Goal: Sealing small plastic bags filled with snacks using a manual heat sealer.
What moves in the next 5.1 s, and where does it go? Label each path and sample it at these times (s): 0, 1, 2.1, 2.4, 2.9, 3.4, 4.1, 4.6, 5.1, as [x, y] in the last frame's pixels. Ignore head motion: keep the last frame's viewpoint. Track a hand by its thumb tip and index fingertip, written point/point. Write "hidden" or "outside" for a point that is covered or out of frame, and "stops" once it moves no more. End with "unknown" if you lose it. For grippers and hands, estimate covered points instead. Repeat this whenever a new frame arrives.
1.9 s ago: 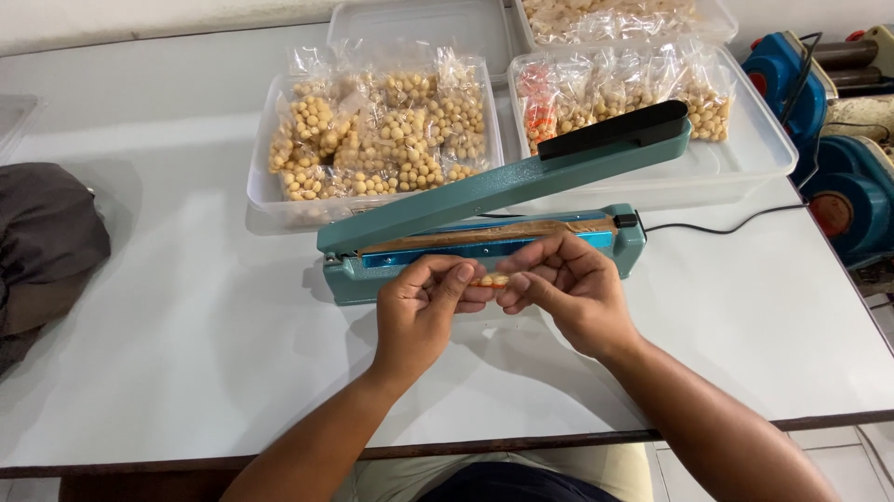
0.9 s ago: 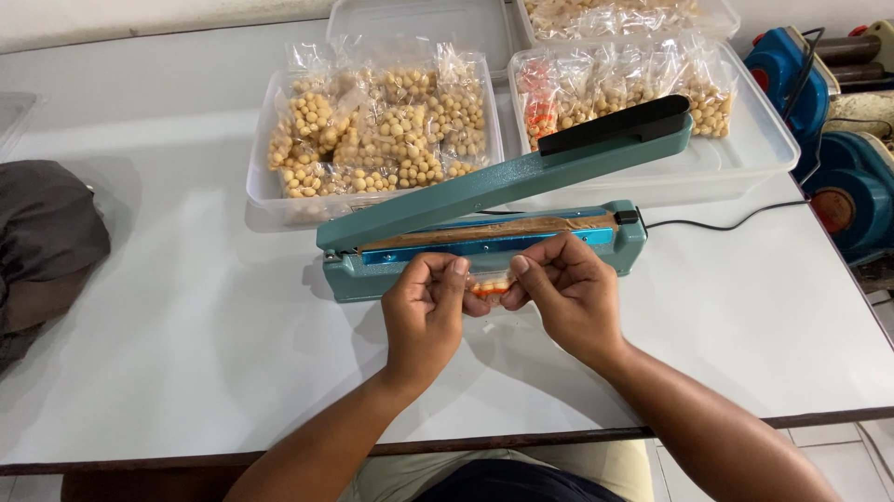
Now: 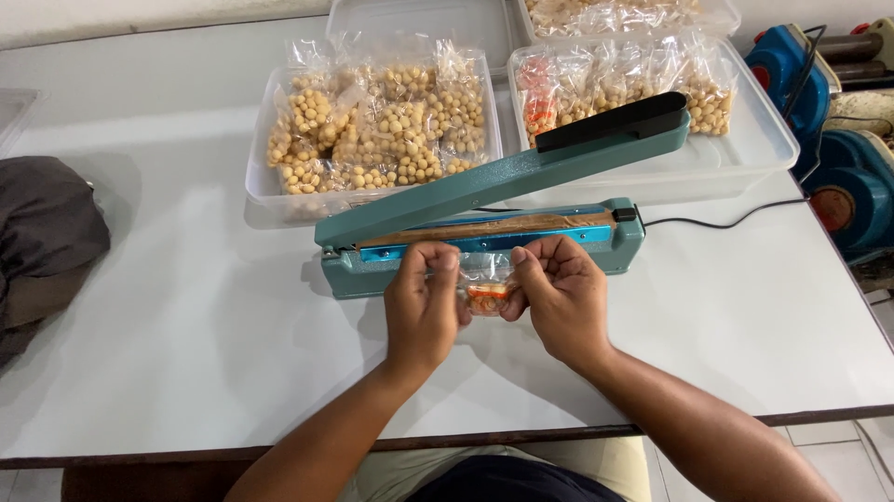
clear snack bag with orange print: [486, 290] [477, 283] [452, 257] stops
teal heat sealer lever with black handle: [504, 179] [504, 179] [504, 179] [504, 179] [502, 182] [491, 200] [484, 211] [483, 214] [480, 217]
left hand: [446, 258]/[455, 260] [492, 316]/[483, 311] [463, 271]/[460, 290] [457, 272]/[465, 284] stops
right hand: [520, 254]/[519, 265] [530, 232]/[538, 235] [539, 240]/[551, 228] [588, 185]/[606, 151] [526, 198]/[564, 88] [537, 219]/[572, 128] [536, 231]/[574, 152] [536, 235]/[574, 155] [537, 235]/[575, 161]

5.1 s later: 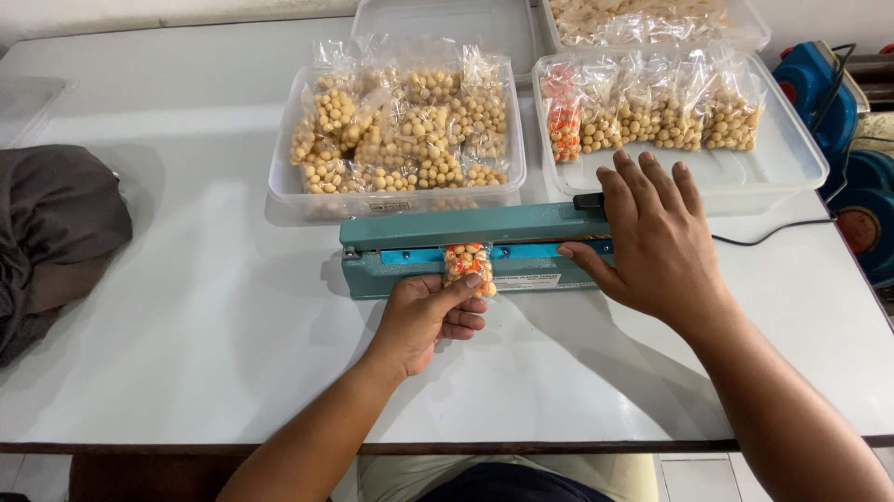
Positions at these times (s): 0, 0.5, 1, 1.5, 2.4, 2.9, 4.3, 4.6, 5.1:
teal heat sealer lever with black handle: [503, 224] [503, 226] [501, 226] [502, 226] [501, 227] [501, 227] [504, 224] [504, 223] [518, 211]
left hand: [476, 277]/[480, 290] [478, 282]/[481, 294] [492, 309]/[443, 270] [523, 314]/[469, 203] [523, 317]/[470, 204] [523, 318]/[470, 204] [475, 291]/[415, 313] [468, 288]/[422, 334] [470, 288]/[430, 322]
right hand: [563, 246]/[605, 173] [561, 253]/[604, 176] [555, 258]/[604, 179] [552, 263]/[604, 182] [550, 263]/[603, 184] [551, 263]/[606, 183] [560, 257]/[608, 179] [562, 256]/[610, 174] [562, 238]/[613, 148]

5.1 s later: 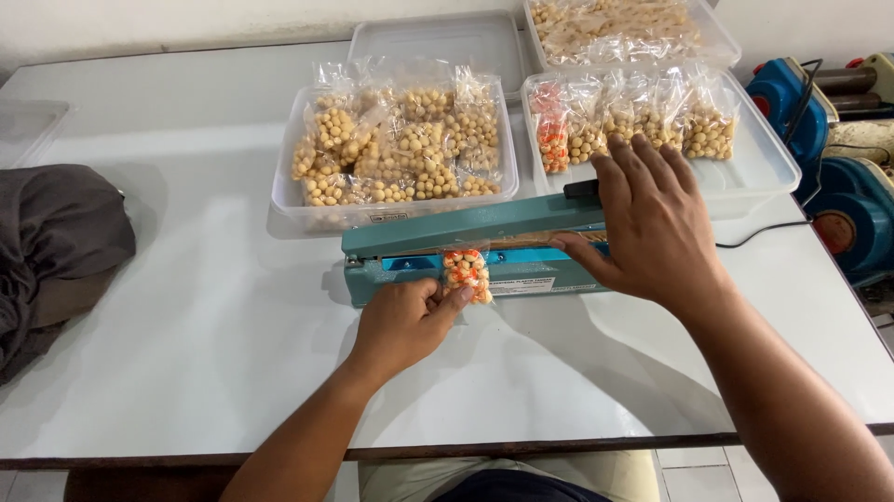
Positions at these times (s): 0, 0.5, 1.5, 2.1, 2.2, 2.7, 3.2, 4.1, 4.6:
clear snack bag with orange print: [467, 272] [467, 271] [463, 266] [457, 264] [455, 263] [478, 274] [496, 288] [497, 294] [429, 248]
teal heat sealer lever with black handle: [511, 218] [522, 200] stops
left hand: [467, 291]/[430, 326] [469, 291]/[429, 324] [458, 283]/[452, 318] [448, 273]/[454, 314] [448, 269]/[453, 312] [480, 297]/[471, 289] [497, 315]/[486, 286] [499, 320]/[487, 265] [408, 209]/[412, 214]
right hand: [553, 240]/[597, 156] [550, 210]/[595, 126] [469, 291]/[466, 313] [457, 256]/[460, 290] [455, 256]/[459, 291] [493, 296]/[506, 310] [504, 301]/[507, 286] [504, 308]/[506, 289] [495, 323]/[488, 288]

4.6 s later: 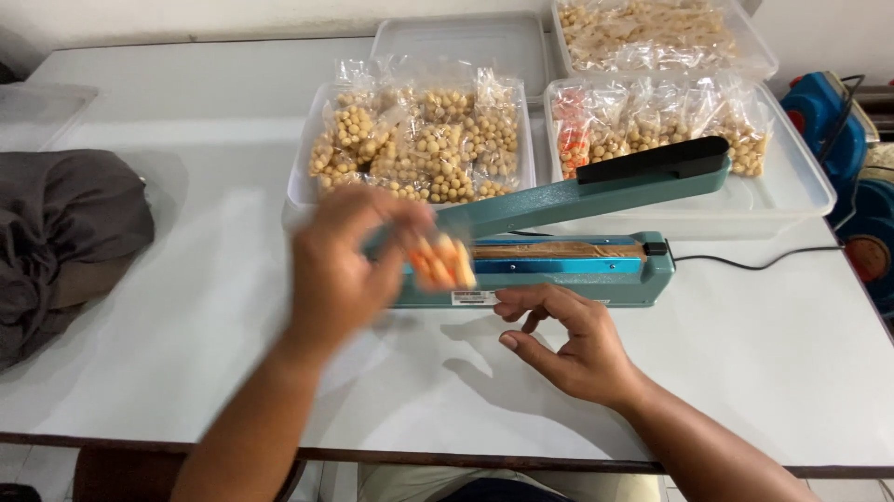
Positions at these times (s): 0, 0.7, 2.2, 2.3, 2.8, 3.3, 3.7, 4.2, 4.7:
clear snack bag with orange print: [440, 259] [332, 161] [330, 185] stops
plain clear bag of round snacks: hidden hidden hidden hidden [755, 133] [565, 335] [517, 313] [524, 303] [527, 295]
left hand: [421, 217]/[425, 222] [322, 133]/[323, 130] [549, 389]/[566, 347] [548, 392]/[566, 346] [547, 381]/[559, 339] [539, 358]/[541, 294] [514, 315]/[505, 307] [529, 329]/[512, 277] [530, 344]/[519, 289]
right hand: [503, 336]/[499, 300] [501, 337]/[494, 310] [679, 135]/[710, 153] [684, 136]/[702, 138] [775, 116]/[795, 129] [599, 324]/[592, 324] [537, 339]/[533, 296] [553, 297]/[548, 292] [526, 328]/[536, 290]

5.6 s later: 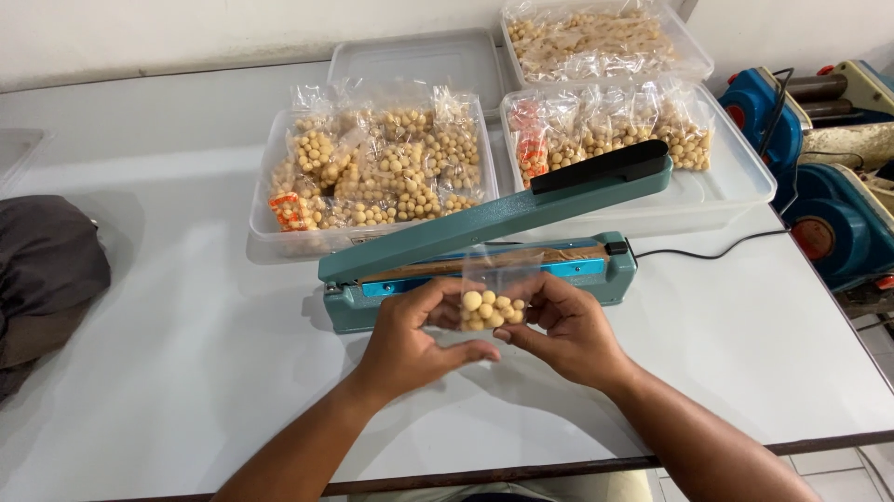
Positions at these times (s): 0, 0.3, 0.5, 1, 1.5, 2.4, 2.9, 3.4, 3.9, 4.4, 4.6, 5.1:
plain clear bag of round snacks: [494, 298] [491, 311] [490, 309] [487, 319] [492, 316] [494, 310] [491, 309] [491, 305] [489, 314] [497, 324] [498, 326] [501, 318]
left hand: [495, 352]/[481, 289] [486, 316]/[478, 298] [483, 310]/[480, 300] [499, 335]/[487, 299] [497, 321]/[490, 308] [478, 312]/[482, 301] [471, 297]/[478, 294] [466, 297]/[474, 302] [460, 295]/[468, 296] [463, 296]/[468, 306] [464, 294]/[469, 306] [458, 289]/[468, 301]
right hand: [497, 335]/[503, 305] [492, 341]/[503, 301] [507, 318]/[518, 304] [510, 318]/[515, 311] [502, 322]/[517, 314] [522, 309]/[521, 301] [520, 304]/[516, 298] [523, 294]/[517, 294] [521, 292]/[513, 296] [531, 288]/[523, 301] [530, 285]/[523, 301] [537, 279]/[533, 292]

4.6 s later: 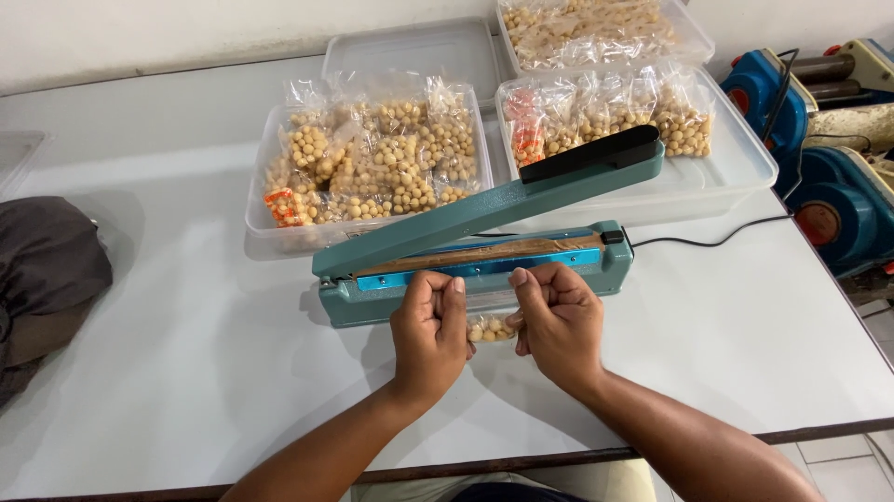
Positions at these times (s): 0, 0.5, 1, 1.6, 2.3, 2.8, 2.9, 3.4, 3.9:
plain clear bag of round snacks: [492, 317] [494, 308] [497, 305] [466, 281] [450, 282] [446, 281] stops
left hand: [457, 285]/[462, 297] [450, 280]/[461, 292] [510, 341]/[500, 318] [483, 300]/[475, 306] [468, 297]/[465, 308] [449, 287]/[454, 308] [460, 304]/[460, 298] stops
right hand: [523, 275]/[517, 291] [531, 268]/[527, 282] [536, 256]/[527, 266] [522, 275]/[528, 265] [481, 299]/[494, 301] [473, 302]/[487, 307] [471, 303]/[489, 308] [534, 271]/[538, 264] [522, 223]/[543, 117]

